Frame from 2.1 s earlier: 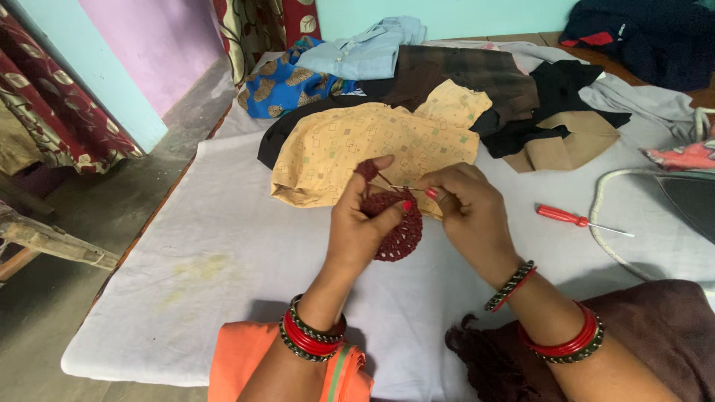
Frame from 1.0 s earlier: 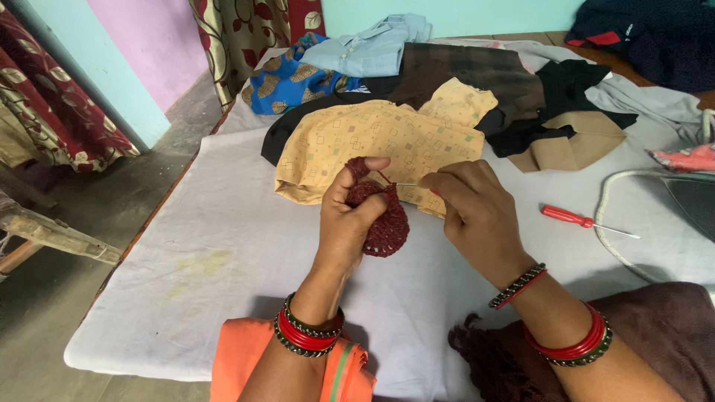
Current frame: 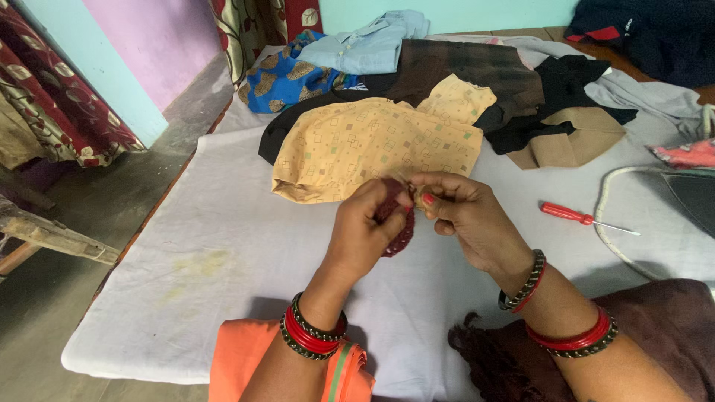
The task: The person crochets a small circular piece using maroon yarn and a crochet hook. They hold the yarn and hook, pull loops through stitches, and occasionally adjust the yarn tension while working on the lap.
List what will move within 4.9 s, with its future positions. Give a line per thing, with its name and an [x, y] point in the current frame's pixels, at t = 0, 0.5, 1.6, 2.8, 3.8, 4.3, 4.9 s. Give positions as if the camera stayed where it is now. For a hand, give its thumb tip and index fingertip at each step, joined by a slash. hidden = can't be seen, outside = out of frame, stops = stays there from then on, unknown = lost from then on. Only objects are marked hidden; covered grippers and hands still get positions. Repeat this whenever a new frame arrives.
maroon crochet circle with yarn: [398, 223] [387, 214] [378, 216] [385, 224] stops
left hand: [404, 213]/[406, 194] [382, 193]/[377, 151] [374, 190]/[378, 157] [378, 196]/[378, 160] [381, 201]/[379, 163] [376, 196]/[374, 164] [383, 195]/[376, 168]
right hand: [427, 204]/[413, 182] [440, 191]/[421, 182] [433, 197]/[413, 184] [406, 203]/[402, 201] [406, 204]/[403, 195] [439, 205]/[404, 188] [442, 214]/[406, 192]

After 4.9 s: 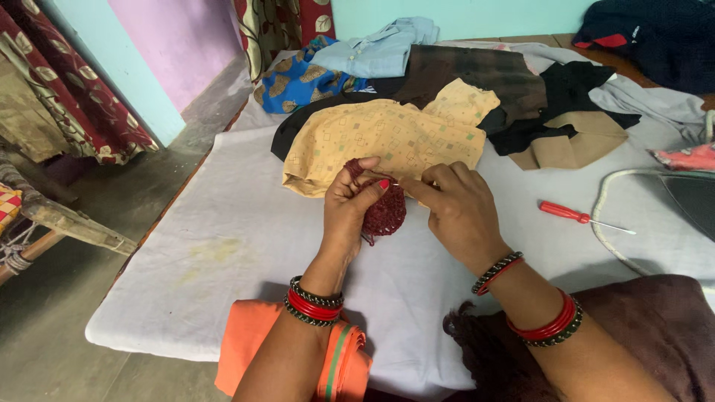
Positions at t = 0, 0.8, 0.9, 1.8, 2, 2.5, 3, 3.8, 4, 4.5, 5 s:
maroon crochet circle with yarn: [384, 209] [401, 210] [402, 209] [390, 210] [390, 210] [389, 212] [391, 214] [394, 217] [392, 214] [383, 210] [399, 213]
metal crochet hook: [403, 184] [420, 178] [418, 179] [418, 181] [417, 182] [417, 183] [410, 186] [419, 188] [418, 183] [406, 187] [419, 179]
left hand: [383, 185]/[377, 160] [400, 191]/[381, 147] [398, 193]/[381, 149] [386, 192]/[384, 166] [385, 192]/[384, 166] [385, 196]/[387, 169] [388, 196]/[388, 175] [390, 200]/[372, 149] [387, 195]/[385, 159] [382, 187]/[380, 156] [390, 196]/[391, 160]
right hand: [438, 203]/[404, 182] [423, 188]/[418, 171] [426, 185]/[421, 169] [436, 188]/[421, 178] [439, 188]/[421, 178] [440, 187]/[421, 180] [443, 196]/[418, 183] [418, 197]/[406, 178] [422, 193]/[410, 176] [438, 191]/[412, 181] [426, 191]/[417, 174]

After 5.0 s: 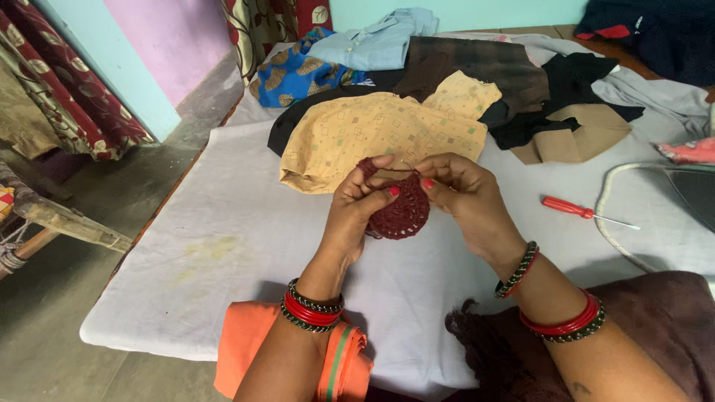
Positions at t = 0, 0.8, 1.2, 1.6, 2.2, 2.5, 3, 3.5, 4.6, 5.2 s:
maroon crochet circle with yarn: [400, 210] [391, 213] [386, 209] [394, 209] [404, 211] [403, 212] [398, 210] [401, 210] [399, 218] [388, 223]
left hand: [390, 193]/[391, 156] [384, 187]/[382, 152] [380, 182]/[377, 152] [390, 188]/[384, 160] [404, 193]/[372, 140] [404, 195]/[378, 144] [393, 192]/[381, 152] [394, 197]/[394, 167] [391, 195]/[379, 177] [379, 202]/[380, 182]
right hand: [428, 188]/[418, 170] [414, 196]/[409, 170] [431, 190]/[406, 175] [442, 193]/[412, 176] [421, 190]/[419, 173] [421, 191]/[419, 173] [446, 183]/[425, 174] [432, 189]/[419, 182] [446, 176]/[429, 168] [432, 192]/[423, 183]

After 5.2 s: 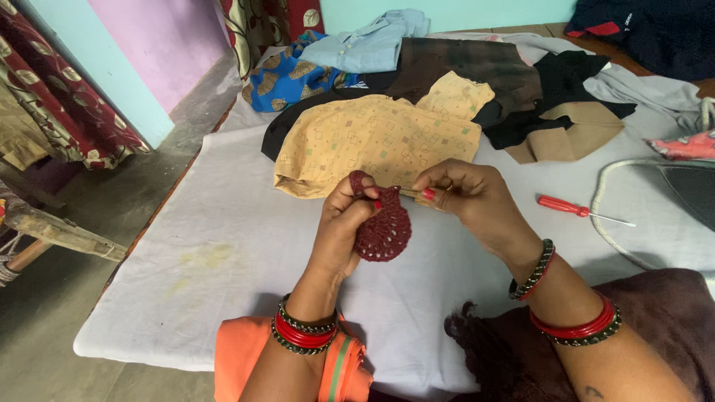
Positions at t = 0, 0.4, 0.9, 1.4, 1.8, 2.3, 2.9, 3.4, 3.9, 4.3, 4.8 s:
maroon crochet circle with yarn: [383, 227] [387, 223] [399, 225] [400, 225] [390, 228] [381, 227] [389, 235] stops
left hand: [374, 205]/[374, 185] [390, 197]/[372, 154] [405, 209]/[384, 154] [404, 205]/[383, 154] [391, 203]/[366, 145] [376, 203]/[374, 159] [389, 212]/[396, 187] [382, 206]/[390, 176] [395, 199]/[396, 186] [393, 198]/[395, 192] [396, 203]/[394, 179]
right hand: [428, 195]/[418, 185] [426, 194]/[417, 185] [414, 194]/[411, 183] [417, 192]/[412, 180] [431, 188]/[420, 177] [430, 192]/[414, 185] [420, 200]/[411, 190] [414, 204]/[410, 179] [409, 211]/[405, 189] [407, 211]/[404, 191] [414, 204]/[404, 192]

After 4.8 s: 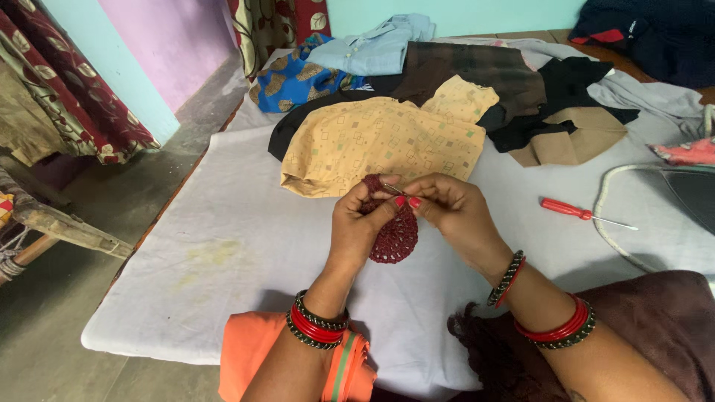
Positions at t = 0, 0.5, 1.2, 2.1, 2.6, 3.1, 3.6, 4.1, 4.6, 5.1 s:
maroon crochet circle with yarn: [393, 232] [396, 233] [394, 230] [388, 228] [373, 224] [391, 226] [395, 219] [383, 218] [390, 217] [399, 217]
metal crochet hook: [404, 194] [406, 197] [412, 190] [411, 188] [407, 192] [403, 197] [423, 182] [410, 192] stops
left hand: [397, 203]/[396, 179] [400, 209]/[398, 196] [393, 196]/[376, 185] [390, 204]/[332, 155] [371, 198]/[341, 148] [396, 216]/[361, 146] [389, 203]/[383, 163] [375, 193]/[375, 162] [388, 200]/[376, 161] [399, 208]/[361, 147]
right hand: [414, 203]/[405, 192] [420, 202]/[405, 188] [415, 198]/[406, 181] [424, 191]/[412, 178] [428, 194]/[412, 188] [428, 201]/[412, 191] [429, 190]/[422, 177] [434, 195]/[417, 187] [436, 197]/[419, 186] [420, 198]/[417, 186]

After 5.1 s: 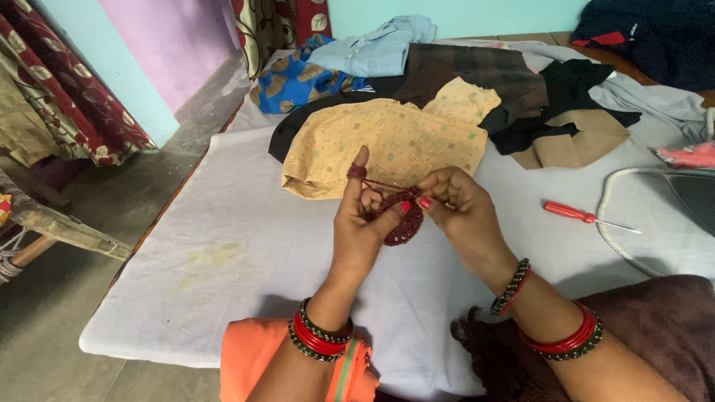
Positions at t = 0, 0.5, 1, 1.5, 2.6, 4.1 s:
maroon crochet circle with yarn: [402, 220] [392, 219] [404, 221] [414, 226] [390, 234] [375, 237]
metal crochet hook: [414, 191] [418, 192] [421, 190] [419, 192] [416, 196] [406, 204]
left hand: [402, 211]/[364, 148] [383, 203]/[377, 164] [400, 209]/[399, 183] [407, 220]/[403, 213] [385, 211]/[375, 178] [376, 213]/[380, 173]
right hand: [423, 201]/[420, 188] [441, 195]/[425, 188] [437, 195]/[423, 190] [429, 198]/[423, 185] [432, 200]/[425, 192] [435, 207]/[415, 200]

